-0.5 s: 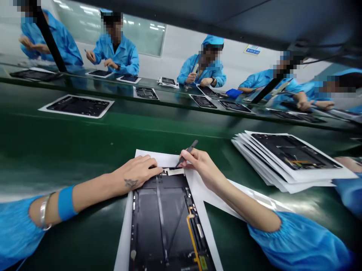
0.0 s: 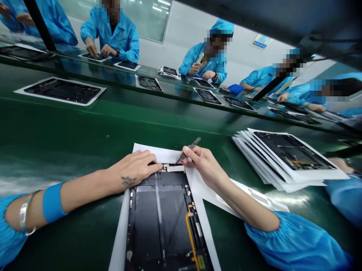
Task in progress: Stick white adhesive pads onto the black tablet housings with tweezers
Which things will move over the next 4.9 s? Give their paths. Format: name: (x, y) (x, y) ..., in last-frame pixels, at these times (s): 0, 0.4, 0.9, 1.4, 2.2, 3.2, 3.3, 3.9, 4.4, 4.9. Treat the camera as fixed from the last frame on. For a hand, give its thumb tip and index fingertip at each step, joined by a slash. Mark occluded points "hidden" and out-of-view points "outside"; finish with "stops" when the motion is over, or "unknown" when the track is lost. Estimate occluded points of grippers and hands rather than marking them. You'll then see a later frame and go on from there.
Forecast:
black tweezers: (188, 150) (189, 150) (188, 150) (189, 150) (182, 163) (201, 156) (201, 157) (201, 158) (208, 143) (164, 166)
left hand: (149, 166)/(159, 168) (150, 166)/(159, 168) (151, 166)/(158, 168) (151, 167)/(164, 168) (153, 167)/(163, 168) (149, 166)/(166, 168) (148, 166)/(166, 168) (148, 167)/(166, 167) (158, 166)/(178, 166) (147, 168)/(160, 167)
right hand: (181, 146)/(185, 161) (182, 146)/(185, 161) (181, 146)/(185, 161) (180, 147)/(183, 159) (174, 163)/(171, 167) (195, 153)/(192, 161) (195, 154)/(191, 161) (194, 155)/(190, 162) (195, 146)/(189, 151) (170, 166)/(168, 172)

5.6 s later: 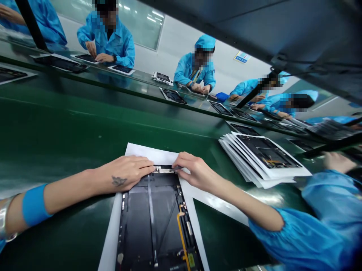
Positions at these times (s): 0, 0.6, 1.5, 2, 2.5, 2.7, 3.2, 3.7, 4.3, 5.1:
black tweezers: (176, 169) (177, 176) (196, 171) (217, 199) (216, 201) (216, 201) (248, 213) (254, 182) (259, 160) (294, 180)
black tablet housing on white paper: (156, 221) (156, 221) (162, 225) (180, 165) (164, 93) (193, 91) stops
black tablet housing on white paper: (268, 151) (268, 151) (268, 151) (268, 151) (268, 151) (268, 151) (268, 151) (276, 148) (272, 147) (275, 145)
white backing sheet of adhesive pads: (221, 202) (221, 202) (221, 202) (236, 199) (232, 196) (231, 196) (239, 198) stops
white adhesive pad: (166, 170) (166, 170) (166, 170) (162, 106) hidden hidden hidden hidden hidden hidden
left hand: (141, 173)/(155, 172) (141, 173)/(155, 170) (146, 160)/(155, 149) (135, 105)/(132, 107) (141, 90)/(130, 106) (184, 110)/(183, 113) (250, 147)/(251, 146) (255, 149)/(253, 145) (253, 146)/(250, 146) (269, 146)/(270, 147)
right hand: (176, 169)/(171, 172) (176, 175)/(167, 171) (188, 170)/(179, 168) (221, 198)/(207, 190) (221, 201)/(208, 191) (219, 200)/(208, 191) (243, 207)/(232, 198) (261, 178)/(251, 177) (248, 169)/(243, 173) (316, 159)/(308, 167)

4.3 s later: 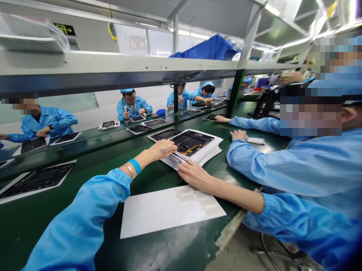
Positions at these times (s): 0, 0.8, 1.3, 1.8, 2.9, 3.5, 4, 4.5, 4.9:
black tweezers: (182, 159) (193, 166) (204, 184) (220, 180) (190, 182) (185, 168) (87, 209) (85, 214) (86, 215)
black tablet housing on white paper: (191, 142) (188, 141) (70, 212) outside outside outside outside outside outside
white backing sheet of adhesive pads: (171, 209) (171, 209) (171, 209) (171, 209) (171, 212) (179, 201) stops
white adhesive pad: hidden hidden hidden (183, 199) (183, 199) (157, 193) (53, 254) stops
left hand: (174, 151)/(173, 152) (175, 148)/(179, 147) outside/(78, 236) outside/(138, 245) (183, 224)/(193, 208) (131, 193)/(138, 183) (67, 242)/(66, 251) (50, 264)/(70, 257) (50, 264)/(70, 258)
right hand: (180, 171)/(182, 176) (188, 147)/(196, 151) (194, 163)/(187, 181) (209, 182)/(209, 180) (184, 182)/(191, 192) (175, 167)/(176, 170) (72, 213)/(86, 217) (72, 219)/(88, 225) (74, 218)/(90, 225)

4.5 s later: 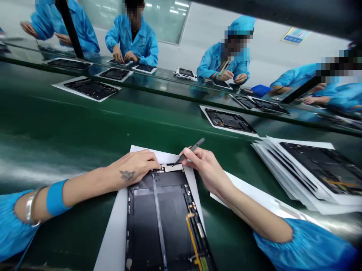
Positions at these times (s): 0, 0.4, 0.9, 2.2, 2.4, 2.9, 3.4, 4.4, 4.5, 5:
black tweezers: (189, 151) (189, 152) (189, 152) (185, 160) (182, 163) (182, 171) (205, 185) (172, 161) (168, 165) (161, 171)
left hand: (149, 164)/(160, 170) (149, 165)/(160, 171) (147, 165)/(159, 171) (146, 165)/(162, 171) (146, 165)/(162, 171) (149, 165)/(158, 172) (156, 168)/(163, 172) (158, 170)/(173, 168) (152, 168)/(162, 170) (148, 170)/(158, 172)
right hand: (182, 148)/(183, 160) (183, 149)/(184, 161) (182, 150)/(182, 160) (175, 160)/(172, 167) (173, 164)/(168, 167) (171, 171)/(166, 171) (191, 183)/(184, 178) (178, 159)/(175, 167) (174, 164)/(174, 171) (172, 167)/(168, 172)

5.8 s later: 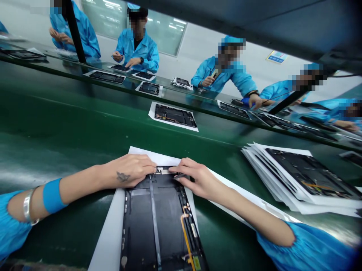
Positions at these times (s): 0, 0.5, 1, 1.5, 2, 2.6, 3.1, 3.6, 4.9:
black tweezers: (180, 176) (170, 175) (196, 179) (217, 195) (214, 198) (217, 200) (301, 205) outside (306, 200)
black tablet housing on white paper: (158, 223) (158, 223) (158, 213) (201, 121) (252, 123) stops
black tablet housing on white paper: (175, 116) (175, 116) (175, 116) (175, 116) (175, 116) (149, 105) (139, 135) (144, 197) (144, 197)
white backing sheet of adhesive pads: (249, 201) (249, 201) (249, 201) (258, 213) (260, 214) (250, 203) (257, 211) (257, 211) (231, 206)
white adhesive pad: (164, 171) (164, 171) (174, 169) (186, 85) (214, 113) stops
left hand: (147, 171)/(154, 175) (147, 166)/(154, 172) (151, 161)/(145, 164) (163, 90)/(160, 95) (187, 104)/(182, 101) (138, 94)/(133, 90) (174, 182)/(173, 155) unknown
right hand: (176, 176)/(168, 173) (170, 175)/(160, 172) (193, 179)/(185, 179) (219, 195)/(205, 187) (219, 199)/(206, 190) (221, 199)/(206, 194) (290, 207)/(259, 188) outside/(348, 228) (295, 193)/(285, 200)

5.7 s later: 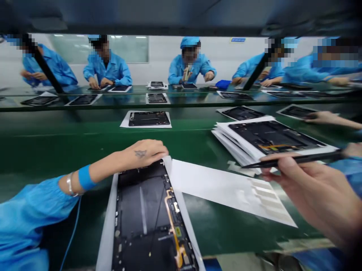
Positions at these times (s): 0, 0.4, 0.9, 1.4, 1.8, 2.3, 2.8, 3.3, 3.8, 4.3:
black tweezers: (291, 160) (165, 149) (162, 149) (160, 149) (161, 149) (160, 149) (160, 149) (161, 149) (157, 156) (159, 160)
black tablet housing on white paper: (150, 218) (155, 218) (146, 211) stops
white adhesive pad: (240, 169) (154, 167) (155, 167) (154, 167) (154, 167) (154, 167) (154, 167) (154, 168) (151, 167) (150, 168)
left hand: (169, 157)/(170, 159) (140, 169)/(146, 169) (135, 171)/(146, 172) stops
right hand: (273, 155)/(259, 161) (158, 146)/(162, 156) (154, 147)/(164, 160) (153, 147)/(163, 160) (152, 148)/(163, 160) (153, 147)/(163, 160) (153, 148)/(163, 160) (153, 148)/(161, 160) (149, 156)/(152, 163) (150, 162)/(149, 167)

